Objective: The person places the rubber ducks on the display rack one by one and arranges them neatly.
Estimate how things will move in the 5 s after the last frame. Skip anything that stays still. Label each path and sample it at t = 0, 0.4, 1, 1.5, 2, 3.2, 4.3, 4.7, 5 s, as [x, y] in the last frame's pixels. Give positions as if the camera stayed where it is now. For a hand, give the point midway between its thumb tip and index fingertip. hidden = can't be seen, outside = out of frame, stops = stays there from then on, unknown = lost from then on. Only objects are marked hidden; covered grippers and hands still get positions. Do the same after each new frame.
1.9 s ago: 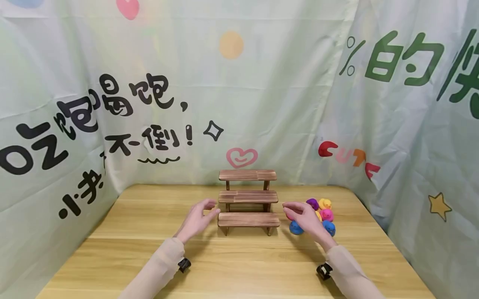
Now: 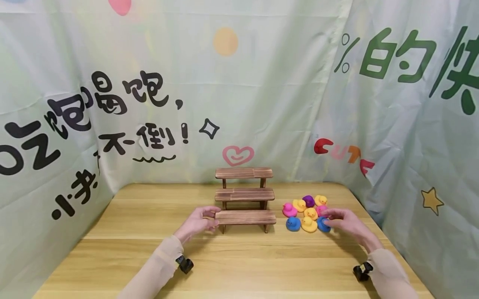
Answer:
blue rubber duck: [323, 225] [324, 224] [324, 224] [319, 219] [305, 215] [289, 203] [278, 197] [274, 195] [267, 194]
right hand: [327, 220] [328, 222] [328, 223] [324, 217] [311, 212] [295, 202] [282, 195] [279, 193] [272, 192]

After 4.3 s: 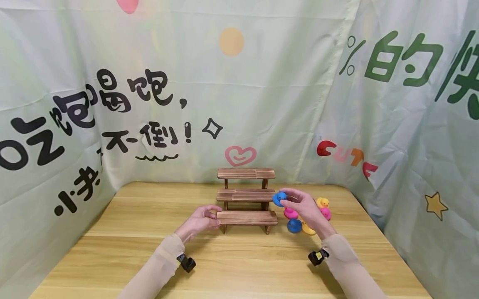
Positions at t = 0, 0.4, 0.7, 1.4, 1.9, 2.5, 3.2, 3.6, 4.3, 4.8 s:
blue rubber duck: [280, 199] [276, 196] [270, 195] [255, 190] [249, 188] [243, 182] [238, 171] [235, 169] stops
right hand: [284, 197] [281, 194] [274, 193] [260, 187] [254, 184] [247, 179] [240, 169] [239, 167] [235, 166] [235, 167]

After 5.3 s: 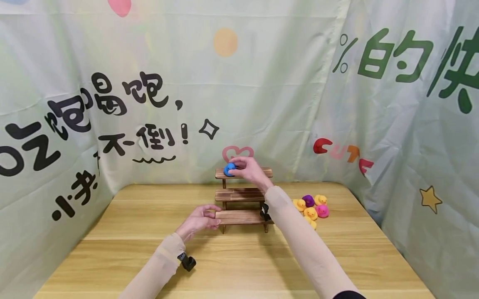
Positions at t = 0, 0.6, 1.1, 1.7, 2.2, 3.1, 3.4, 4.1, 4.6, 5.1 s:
right hand: [233, 167] [234, 165] [248, 168] [271, 178] [284, 185] [301, 196] [306, 201] [310, 218] [310, 222] [311, 225]

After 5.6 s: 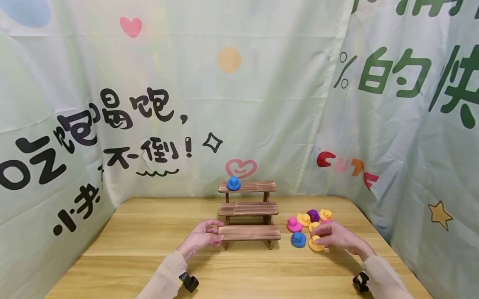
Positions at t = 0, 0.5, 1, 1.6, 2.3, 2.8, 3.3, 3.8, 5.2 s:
yellow rubber duck: [317, 243] [315, 237] [310, 229] [293, 217] [278, 209] [275, 207] [269, 204] [266, 200] [256, 186]
right hand: [317, 240] [317, 234] [313, 228] [294, 216] [281, 207] [278, 205] [272, 201] [270, 197] [259, 184]

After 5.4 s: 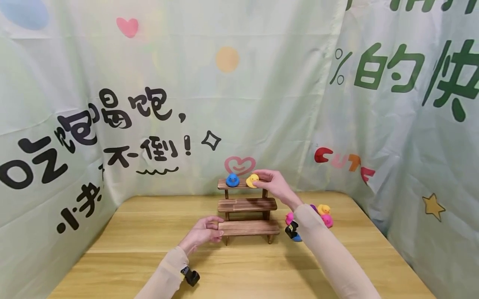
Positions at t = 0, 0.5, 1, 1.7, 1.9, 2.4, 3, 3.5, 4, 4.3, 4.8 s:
right hand: [256, 179] [251, 177] [250, 177] [250, 177] [250, 177] [257, 176] [267, 177] [278, 185] [283, 195] [288, 202] [292, 220]

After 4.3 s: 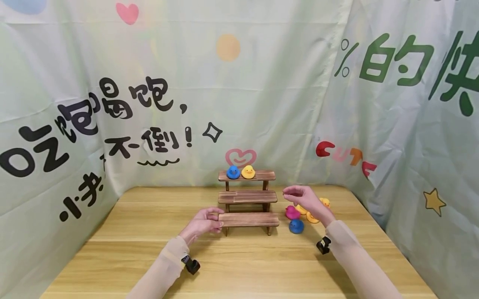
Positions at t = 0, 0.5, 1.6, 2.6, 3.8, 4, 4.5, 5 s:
blue rubber duck: [296, 226] [296, 226] [295, 227] [290, 219] [285, 200] [282, 198] [279, 190] [276, 182]
right hand: [288, 195] [292, 213] [296, 226] [293, 217] [287, 199] [285, 197] [283, 188] [281, 179]

